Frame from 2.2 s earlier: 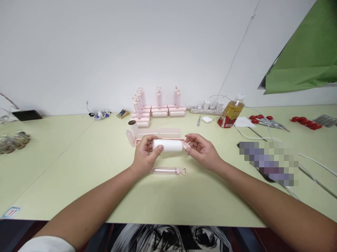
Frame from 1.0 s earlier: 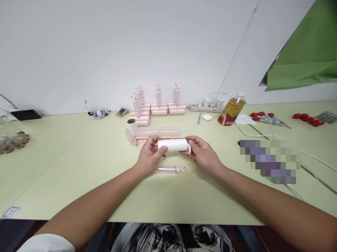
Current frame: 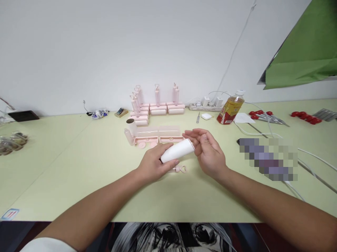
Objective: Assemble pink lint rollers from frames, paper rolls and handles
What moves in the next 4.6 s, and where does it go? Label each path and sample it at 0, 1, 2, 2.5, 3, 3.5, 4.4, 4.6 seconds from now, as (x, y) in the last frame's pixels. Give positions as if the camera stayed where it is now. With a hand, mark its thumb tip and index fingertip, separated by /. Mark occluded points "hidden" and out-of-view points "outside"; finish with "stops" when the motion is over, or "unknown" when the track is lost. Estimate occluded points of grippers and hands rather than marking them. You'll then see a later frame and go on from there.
white paper roll: (177, 151) (160, 137) (170, 148) (170, 151) (182, 169) (187, 173) (183, 159) (182, 156)
pink round end cap: (192, 145) (170, 128) (183, 143) (185, 147) (200, 175) (205, 180) hidden hidden
pink roller frame: (171, 140) (173, 141) (177, 157) (200, 150) (199, 157) (196, 164) (191, 154) (190, 147)
left hand: (177, 161)/(177, 145) (162, 144)/(156, 133) (170, 154)/(169, 146) (169, 157)/(169, 148) (176, 176)/(184, 160) (178, 179)/(188, 163) (181, 162)/(180, 146) (184, 166)/(183, 145)
right hand: (202, 132)/(194, 132) (184, 150)/(182, 145) (188, 146)/(183, 145) (199, 129)/(192, 134) (186, 136)/(182, 143) (181, 143)/(178, 146) (187, 137)/(184, 134) (190, 140)/(186, 132)

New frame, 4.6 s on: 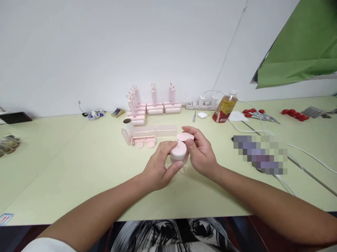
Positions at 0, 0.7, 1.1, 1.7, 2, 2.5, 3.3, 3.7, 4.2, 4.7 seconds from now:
white paper roll: (179, 154) (171, 152) (168, 151) (168, 152) (169, 152) (168, 151) (167, 149) (167, 149) (147, 139) (144, 141)
pink roller frame: (186, 146) (183, 152) (180, 154) (179, 153) (179, 152) (179, 152) (177, 149) (175, 149) (153, 144) (151, 142)
pink roller handle with loop: (167, 169) (167, 169) (167, 169) (167, 169) (167, 169) (167, 169) (167, 169) (167, 169) (163, 170) (173, 152)
left hand: (181, 164)/(179, 143) (174, 164)/(186, 154) (171, 159)/(182, 148) (179, 165)/(172, 148) (179, 165)/(172, 147) (178, 162)/(171, 146) (176, 158)/(170, 144) (175, 156)/(169, 143) (149, 131)/(152, 140) (149, 133)/(151, 137)
right hand: (186, 139)/(182, 131) (181, 157)/(178, 148) (176, 157)/(179, 153) (176, 156)/(178, 153) (177, 155)/(178, 153) (178, 154)/(178, 152) (177, 152)/(173, 146) (176, 152)/(171, 145) (167, 174)/(164, 166) (179, 157)/(175, 151)

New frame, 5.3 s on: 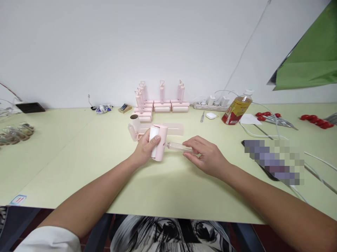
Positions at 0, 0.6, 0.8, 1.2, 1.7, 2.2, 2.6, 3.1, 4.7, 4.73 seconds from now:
white paper roll: (154, 140) (158, 141) (159, 143) (163, 137) (192, 103) (165, 128) (164, 133) (172, 134) (182, 114) (182, 114)
pink roller frame: (161, 143) (164, 146) (165, 146) (169, 141) (197, 110) (172, 131) (169, 137) (179, 132) (182, 110) (182, 110)
pink roller handle with loop: (182, 147) (182, 151) (182, 152) (186, 146) (206, 125) (189, 140) (185, 144) (203, 114) (184, 96) (184, 96)
translucent roller cover: (174, 129) (174, 129) (174, 129) (174, 129) (178, 128) (156, 121) (163, 133) (168, 133) hidden hidden
left hand: (160, 136)/(160, 136) (165, 138)/(163, 139) (165, 138)/(164, 138) (169, 130)/(167, 133) (176, 134)/(179, 121) (156, 119)/(155, 113) (165, 133)/(163, 124) (155, 122)/(170, 127) (123, 117)/(127, 123) (121, 117)/(126, 124)
right hand: (186, 152)/(182, 147) (186, 155)/(180, 149) (185, 156)/(180, 149) (187, 150)/(184, 143) (205, 132)/(206, 123) (193, 145)/(187, 139) (188, 149)/(184, 143) (200, 114)/(205, 111) (158, 154)/(157, 144) (156, 154)/(156, 144)

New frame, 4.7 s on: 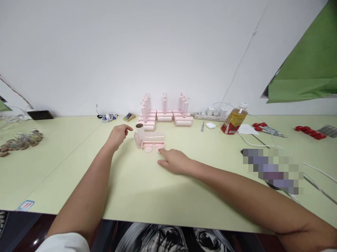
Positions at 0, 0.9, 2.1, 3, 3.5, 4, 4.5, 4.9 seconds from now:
white paper roll: (140, 132) (114, 118) (173, 160) (172, 161) (172, 161) (170, 161) (175, 162) (181, 156)
pink round end cap: (158, 149) (178, 152) (180, 154) (180, 155) (179, 153) (175, 150) (174, 148) hidden
left hand: (128, 126)/(132, 131) (109, 113)/(100, 114) (180, 165)/(176, 154) (181, 165)/(176, 152) (179, 164)/(173, 147) (176, 159)/(168, 143) (174, 157)/(169, 150) (150, 152)/(148, 151)
right hand: (160, 161)/(159, 152) (180, 154)/(181, 158) (180, 159)/(177, 153) (180, 159)/(178, 154) (179, 158)/(176, 152) (184, 163)/(185, 144) (173, 172)/(175, 146) (181, 158)/(186, 144)

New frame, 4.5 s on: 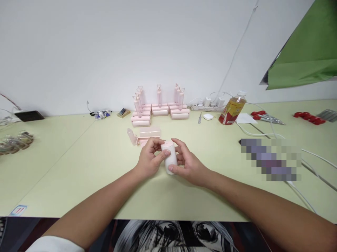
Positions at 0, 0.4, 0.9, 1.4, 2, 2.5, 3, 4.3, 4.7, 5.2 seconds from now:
white paper roll: (170, 158) (177, 151) (178, 146) (176, 145) (174, 141) (175, 142) (175, 143) (178, 145) (177, 147) (169, 157)
pink round end cap: (145, 146) (145, 146) (150, 146) (156, 146) (160, 142) (162, 143) (162, 143) (169, 152) (168, 153) hidden
pink roller frame: (143, 141) (143, 141) (143, 141) (143, 141) (143, 141) (143, 141) (143, 141) (151, 147) (148, 159) (156, 158)
left hand: (169, 152)/(165, 145) (146, 148)/(144, 147) (153, 155)/(151, 150) (159, 144)/(159, 146) (162, 144)/(159, 143) (163, 146)/(161, 143) (162, 144)/(160, 140) (151, 148)/(149, 142) (156, 153)/(153, 157) (161, 141)/(165, 144)
right hand: (169, 168)/(170, 141) (177, 152)/(182, 138) (180, 142)/(186, 138) (184, 137)/(189, 142) (183, 137)/(190, 143) (184, 138)/(188, 142) (183, 138)/(186, 142) (187, 136)/(186, 138) (184, 136)/(184, 141) (176, 145)/(176, 148)

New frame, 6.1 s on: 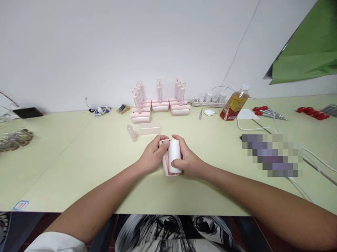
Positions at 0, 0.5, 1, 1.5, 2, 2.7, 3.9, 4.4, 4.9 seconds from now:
white paper roll: (175, 155) (177, 158) (178, 163) (179, 163) (179, 164) (175, 156) (175, 155) (182, 137) (179, 137)
pink roller frame: (166, 160) (175, 169) (177, 172) (177, 172) (174, 171) (169, 165) (169, 161) (177, 142) (174, 140)
left hand: (170, 141)/(171, 142) (169, 158)/(172, 156) (168, 162)/(169, 161) (170, 162)/(169, 161) (167, 153)/(165, 159) (176, 164)/(176, 144) (170, 154)/(168, 139) (139, 129)/(131, 126) (140, 134)/(139, 137)
right hand: (173, 162)/(171, 137) (180, 169)/(166, 147) (187, 175)/(167, 152) (187, 175)/(168, 151) (185, 178)/(165, 153) (174, 166)/(165, 149) (170, 164)/(165, 140) (183, 141)/(182, 128) (184, 141)/(180, 134)

